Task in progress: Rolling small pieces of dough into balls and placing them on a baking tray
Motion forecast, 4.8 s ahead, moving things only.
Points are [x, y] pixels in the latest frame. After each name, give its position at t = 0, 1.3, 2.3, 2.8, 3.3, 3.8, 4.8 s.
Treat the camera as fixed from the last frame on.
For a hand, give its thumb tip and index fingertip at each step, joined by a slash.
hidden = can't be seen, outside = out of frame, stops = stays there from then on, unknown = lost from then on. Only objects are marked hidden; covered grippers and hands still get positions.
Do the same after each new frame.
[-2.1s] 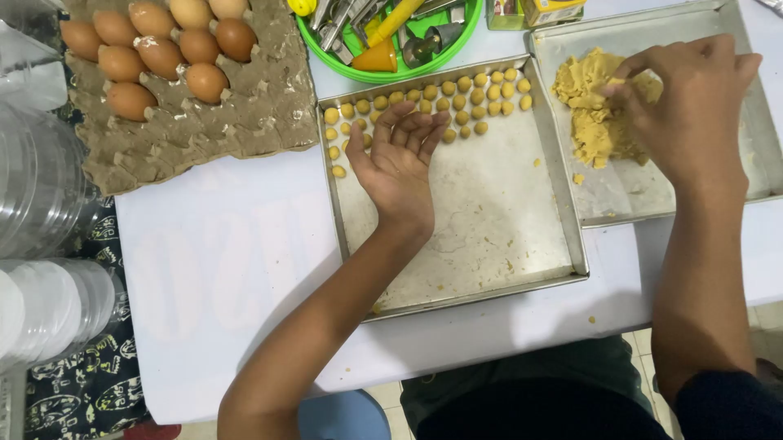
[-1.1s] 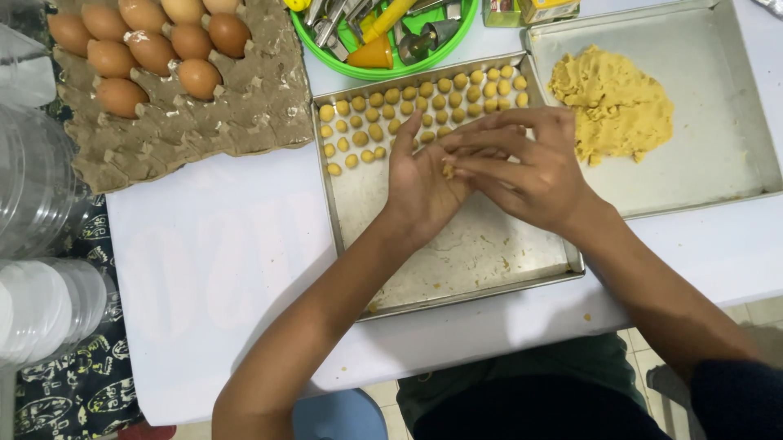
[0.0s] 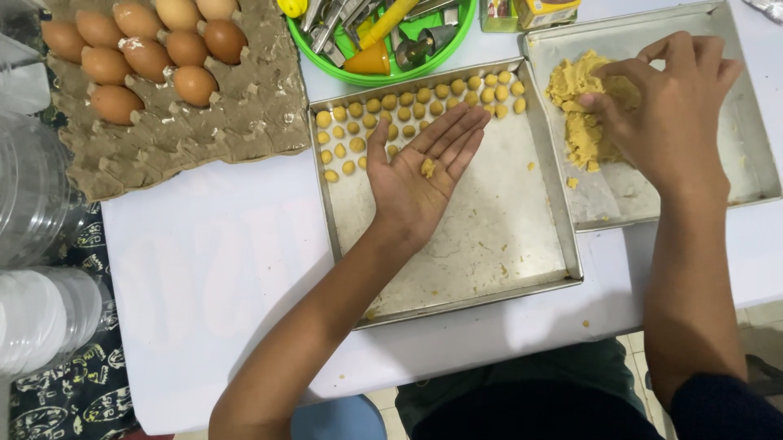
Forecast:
small yellow dough ball: [427, 167] [449, 177] stops
left hand: [388, 114]/[465, 110] [422, 118]/[496, 129] [416, 116]/[494, 127] [412, 116]/[496, 125] [413, 117]/[493, 123] [409, 120]/[490, 123] [408, 118]/[484, 121]
right hand: [578, 98]/[604, 69] [466, 170]/[477, 156] [459, 168]/[460, 160] [463, 170]/[469, 149] [458, 168]/[455, 167] [467, 163]/[451, 159] [473, 160]/[457, 157]

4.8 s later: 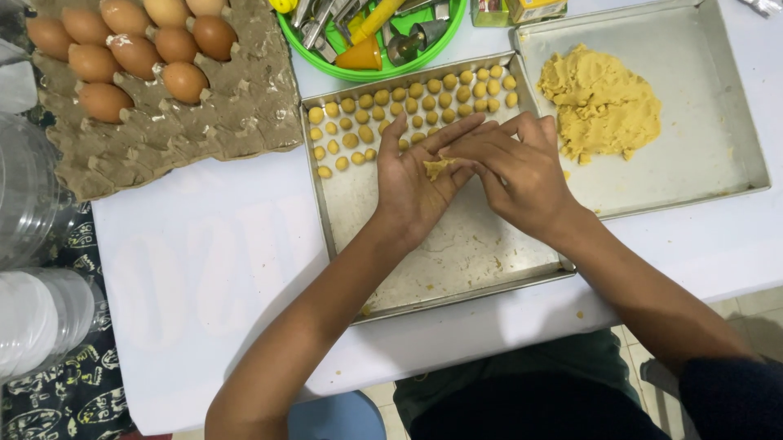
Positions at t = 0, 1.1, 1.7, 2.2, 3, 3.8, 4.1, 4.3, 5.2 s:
right hand: [463, 154]/[447, 151] [544, 81]/[557, 77] [577, 76]/[584, 75] [599, 63]/[599, 63] [544, 88]/[540, 76] [445, 175]/[441, 154] [444, 174]/[435, 166] [450, 169]/[443, 169] [447, 172]/[444, 165]

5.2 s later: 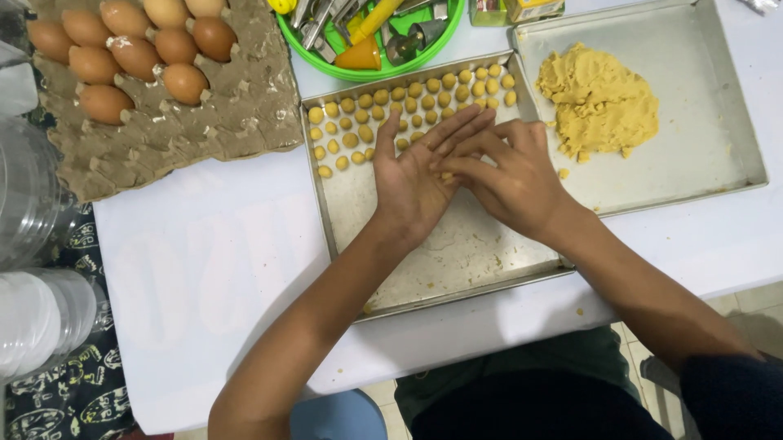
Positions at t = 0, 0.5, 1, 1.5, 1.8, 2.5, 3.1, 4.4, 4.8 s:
right hand: [447, 171]/[445, 164] [451, 171]/[450, 170] [428, 231]/[425, 195] [421, 214]/[422, 168] [433, 233]/[416, 169] [470, 231]/[434, 195] [467, 250]/[427, 207] [485, 206]/[445, 162] [479, 181]/[456, 142]

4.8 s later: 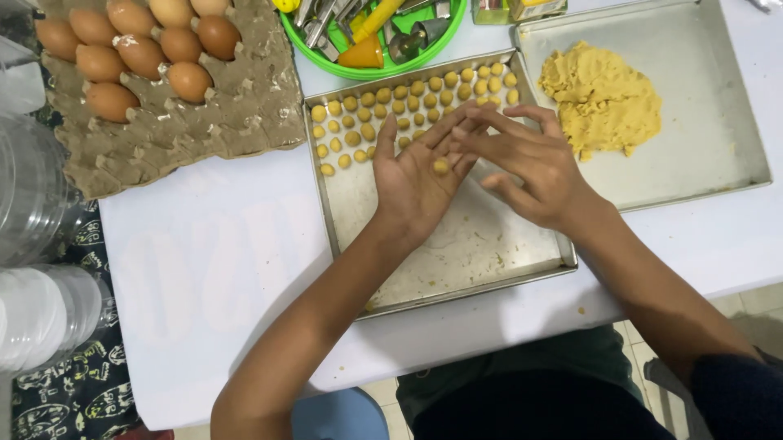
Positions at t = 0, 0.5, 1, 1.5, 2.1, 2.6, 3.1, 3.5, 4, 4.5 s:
small yellow dough ball: [440, 166] [454, 162] [487, 118] [486, 119] [486, 119] [486, 119] [486, 119] [486, 119] hidden hidden
small yellow dough ball: hidden hidden hidden hidden hidden hidden [612, 60] [508, 123] [435, 176] [435, 161]
left hand: [392, 112]/[470, 106] [375, 111]/[468, 98] [354, 121]/[425, 95] [358, 123]/[432, 99] [356, 121]/[428, 98] [355, 122]/[426, 98] [356, 121]/[429, 98] [365, 115]/[452, 100] [383, 108]/[479, 101] [382, 109]/[474, 102]
right hand: [483, 179]/[459, 140] [455, 176]/[463, 147] [486, 128]/[488, 106] [500, 116]/[502, 97] [585, 93]/[611, 68] [593, 89]/[611, 83] [590, 71]/[615, 60] [524, 121]/[519, 121] [442, 174]/[444, 165] [455, 165]/[454, 155]

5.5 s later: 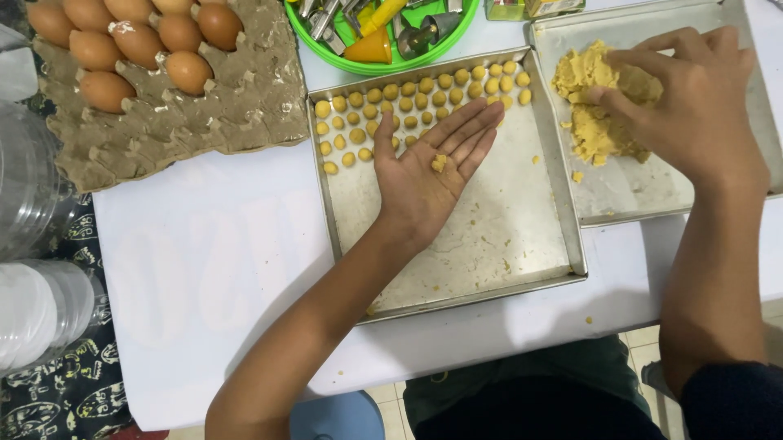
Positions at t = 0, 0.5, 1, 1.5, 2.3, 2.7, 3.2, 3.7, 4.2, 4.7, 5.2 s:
small yellow dough ball: [439, 163] [438, 163] [438, 162] [437, 162] [457, 166] [457, 170] [449, 169] [449, 166] [453, 162] [456, 158] [459, 153]
left hand: [389, 106]/[482, 103] [389, 106]/[480, 104] [391, 105]/[481, 104] [395, 107]/[481, 103] [420, 104]/[506, 117] [422, 104]/[513, 119] [420, 104]/[509, 117] [413, 105]/[503, 116] [403, 107]/[499, 112] [398, 111]/[488, 112] [413, 103]/[504, 112]
right hand: [590, 98]/[609, 61] [602, 91]/[625, 73] [614, 91]/[623, 74] [579, 80]/[567, 79] [475, 158]/[470, 151] [471, 160]/[470, 161] [482, 150]/[456, 164] [486, 148]/[465, 156] [455, 186]/[450, 172] [450, 242]/[435, 194] [457, 188]/[458, 132]

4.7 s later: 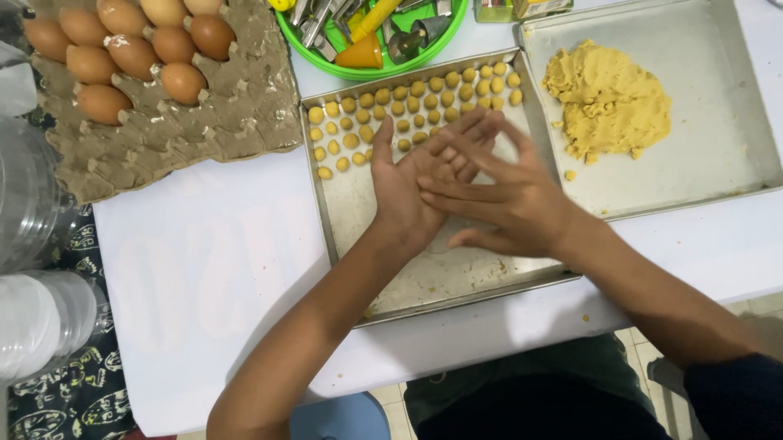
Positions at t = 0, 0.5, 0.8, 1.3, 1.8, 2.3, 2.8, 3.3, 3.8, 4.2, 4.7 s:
small yellow dough ball: [446, 162] [449, 158] [452, 159] hidden hidden hidden [433, 171] [478, 133] [509, 109] [505, 111] [501, 119]
left hand: [388, 117]/[478, 115] [402, 109]/[493, 116] [398, 111]/[490, 117] [396, 109]/[489, 118] [395, 112]/[481, 116] [407, 109]/[486, 115] [391, 109]/[479, 109] [363, 118]/[443, 97] [341, 126]/[402, 100] stops
right hand: [442, 246]/[427, 199] [449, 192]/[447, 137] [474, 197]/[451, 137] [451, 251]/[423, 185] [472, 213]/[442, 164] [442, 236]/[430, 156] [458, 178]/[458, 141] [482, 141]/[490, 124] [503, 113]/[514, 100] [504, 121]/[507, 100] [499, 129]/[505, 108]

